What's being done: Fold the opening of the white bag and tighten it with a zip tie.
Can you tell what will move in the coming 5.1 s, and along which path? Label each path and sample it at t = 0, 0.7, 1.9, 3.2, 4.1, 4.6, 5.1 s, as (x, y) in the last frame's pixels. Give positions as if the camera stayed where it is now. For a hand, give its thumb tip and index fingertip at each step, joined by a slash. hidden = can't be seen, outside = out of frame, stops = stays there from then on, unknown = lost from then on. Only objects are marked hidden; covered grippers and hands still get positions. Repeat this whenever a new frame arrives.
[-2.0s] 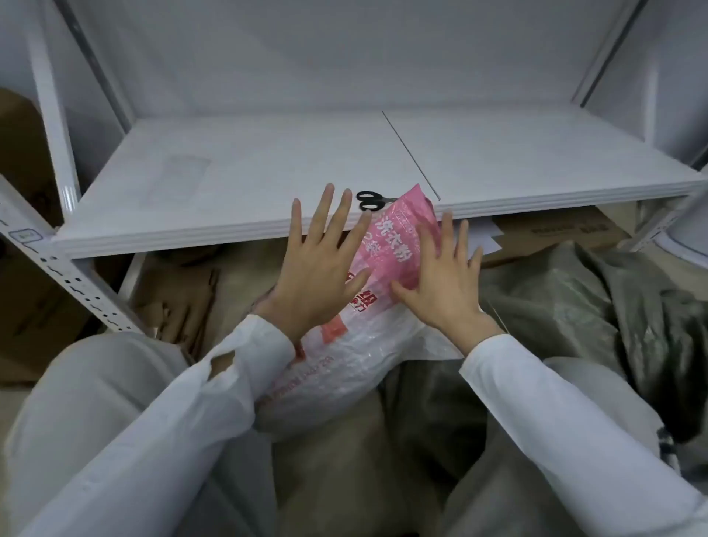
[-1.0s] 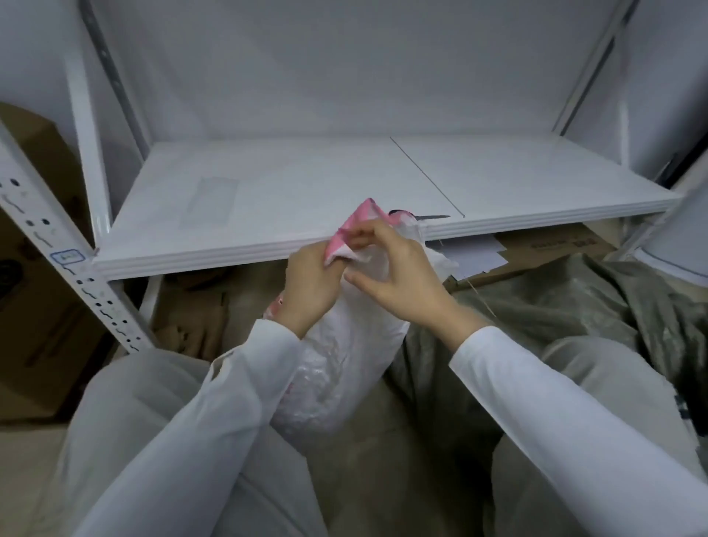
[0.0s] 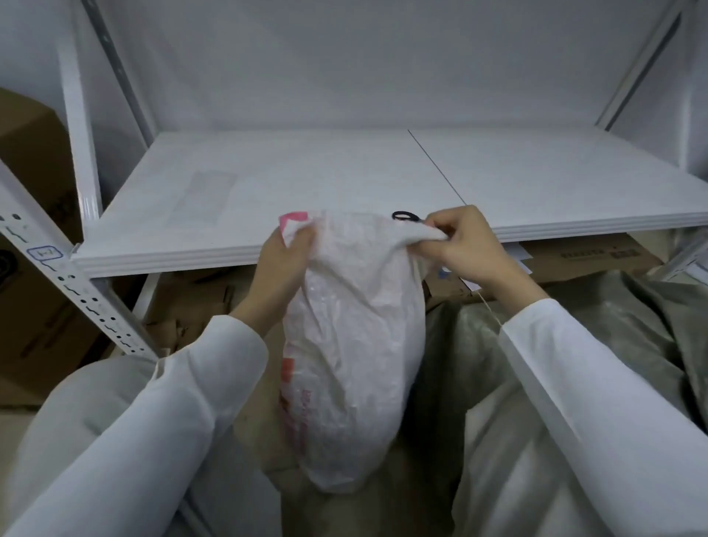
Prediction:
white and pink woven bag: (354, 343) (351, 341) (366, 338) (346, 334) (356, 336) (352, 329) (341, 308)
black-handled scissors: (409, 218) (384, 219) (351, 227) (268, 219) (259, 216) (236, 214) (236, 214)
left hand: (312, 220)/(319, 227) (358, 263)/(321, 270) (326, 223)/(324, 230) (259, 224)/(269, 233) (277, 213)/(295, 227) (320, 222)/(310, 219) (276, 234)/(272, 252)
right hand: (412, 243)/(425, 253) (390, 229)/(380, 221) (379, 225)/(382, 230) (426, 206)/(435, 202) (381, 280)/(381, 273) (415, 213)/(406, 215) (400, 227)/(404, 229)

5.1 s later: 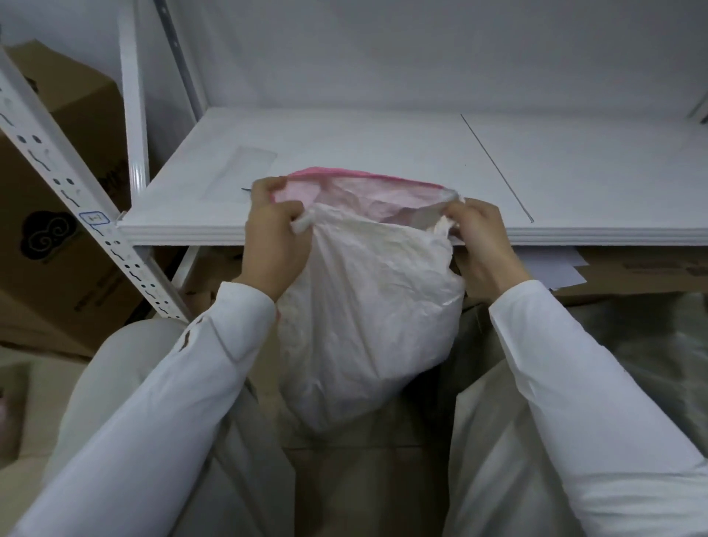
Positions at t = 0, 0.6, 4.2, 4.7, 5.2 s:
white and pink woven bag: (365, 299) (346, 299) (376, 344) (350, 347) (367, 344)
left hand: (306, 215)/(300, 234) (289, 195)/(262, 195) (404, 297)/(383, 250) (361, 266)/(342, 278) (357, 254)/(353, 226)
right hand: (438, 218)/(442, 220) (374, 266)/(391, 264) (370, 245)/(363, 242) (326, 285)/(340, 248) (374, 258)/(366, 241)

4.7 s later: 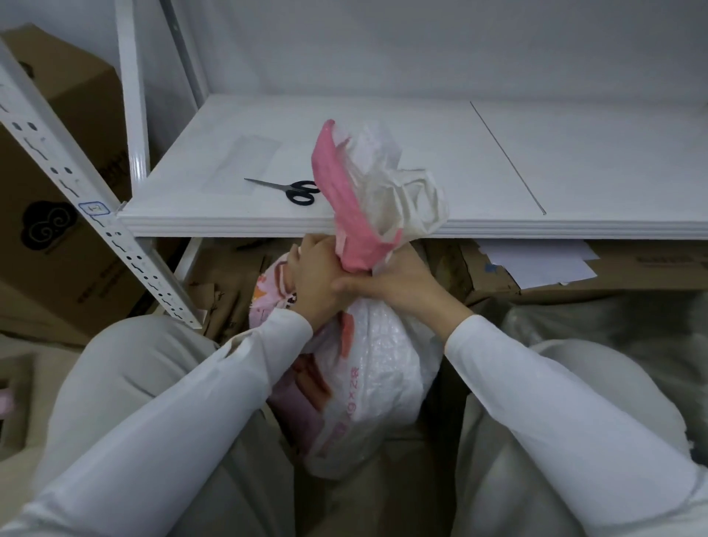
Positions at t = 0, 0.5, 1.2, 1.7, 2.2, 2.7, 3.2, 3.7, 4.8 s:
white and pink woven bag: (356, 343) (373, 339) (341, 329) (346, 327) (339, 332) (313, 330) stops
black-handled scissors: (289, 189) (289, 189) (286, 184) (301, 182) (321, 180) stops
left hand: (368, 259)/(348, 272) (363, 247)/(359, 218) (303, 210)/(309, 201) (307, 204)/(312, 200) (294, 199)/(306, 198) (253, 201)/(246, 204) (222, 201)/(225, 201) (239, 204)/(234, 180) (232, 182)/(229, 180)
right hand: (332, 279)/(346, 241) (381, 251)/(372, 234) (334, 237)/(344, 224) (336, 240)/(347, 231) (326, 248)/(336, 237) (297, 250)/(308, 242) (291, 255)/(305, 245) stops

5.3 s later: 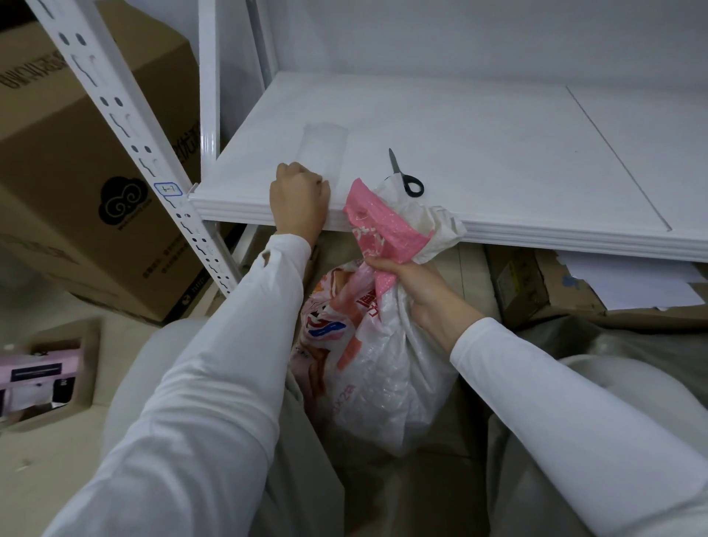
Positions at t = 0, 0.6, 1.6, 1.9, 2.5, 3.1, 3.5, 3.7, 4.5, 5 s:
white zip tie: hidden hidden hidden hidden (329, 195) (326, 199) (327, 200) (326, 200) (324, 200) (314, 199)
left hand: (317, 180)/(313, 191) (300, 185)/(303, 186) (290, 182)/(292, 189) (296, 211)/(291, 208) (328, 211)/(325, 213) (323, 212)/(321, 215) (329, 216)/(325, 216) (331, 216)/(326, 213) (322, 213)/(324, 216) (305, 218)/(305, 219)
right hand: (363, 260)/(373, 247) (365, 263)/(374, 251) (370, 264)/(377, 255) (371, 266)/(379, 255) (369, 267)/(378, 257) (371, 269)/(379, 258) (367, 287)/(386, 262) (371, 264)/(429, 220) (354, 214)/(349, 203) (352, 226)/(334, 197)

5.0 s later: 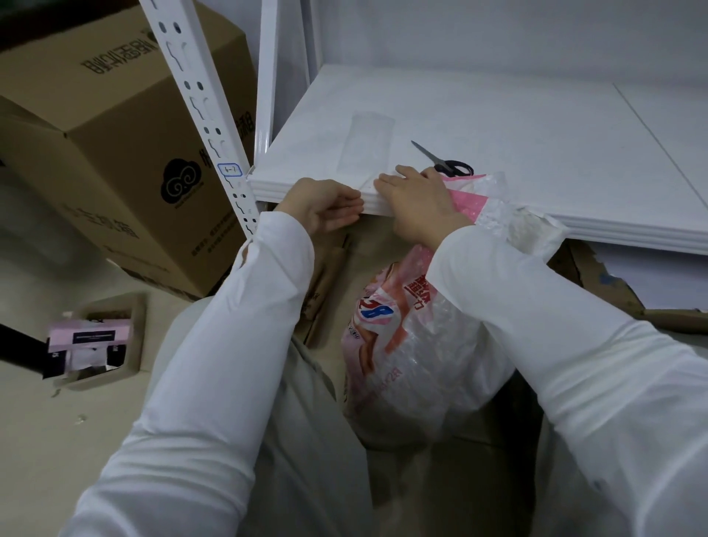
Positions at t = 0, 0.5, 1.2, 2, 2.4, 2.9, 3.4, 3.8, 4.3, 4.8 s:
white and pink woven bag: (426, 327) (426, 327) (426, 327) (452, 330) (451, 336) (463, 346) (465, 354) (466, 348) (495, 345) (487, 353)
white zip tie: (366, 183) (357, 179) (410, 161) (634, 221) (561, 235) (618, 208) hidden hidden hidden (583, 214)
left hand: (358, 200)/(358, 201) (338, 203)/(342, 205) (385, 192)/(389, 193) (495, 269)/(448, 228) (498, 273)/(485, 262) (480, 292)/(482, 272) (485, 289)/(481, 278) (492, 277)/(491, 264) (520, 313)/(494, 261) (552, 320)/(540, 295)
right hand: (399, 210)/(382, 183) (391, 210)/(380, 180) (425, 130)/(411, 138) (588, 213)/(573, 246) (484, 285)/(525, 260) (580, 256)/(595, 256) (587, 257)/(611, 274) (517, 276)/(524, 273) (526, 277)/(532, 254) (508, 259)/(517, 245)

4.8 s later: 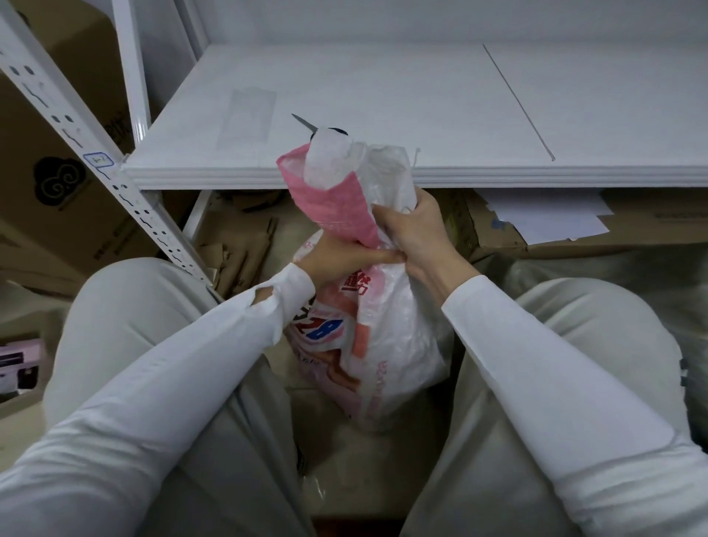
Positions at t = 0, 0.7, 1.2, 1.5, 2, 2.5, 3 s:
white and pink woven bag: (371, 299) (363, 286) (372, 291) (371, 279) (367, 292) (390, 318) (371, 309)
white zip tie: (416, 158) (428, 149) (437, 143) (435, 115) (429, 146) hidden hidden
left hand: (403, 256)/(392, 237) (373, 205)/(355, 190) (396, 219)/(392, 218) (360, 259)/(375, 199) (371, 226)/(348, 237) (375, 241)/(368, 239) (374, 239)/(358, 205)
right hand: (363, 209)/(372, 195) (346, 240)/(381, 206) (355, 200)/(384, 174) (366, 203)/(372, 160) (357, 192)/(377, 170) (368, 207)/(367, 174) (357, 212)/(349, 188)

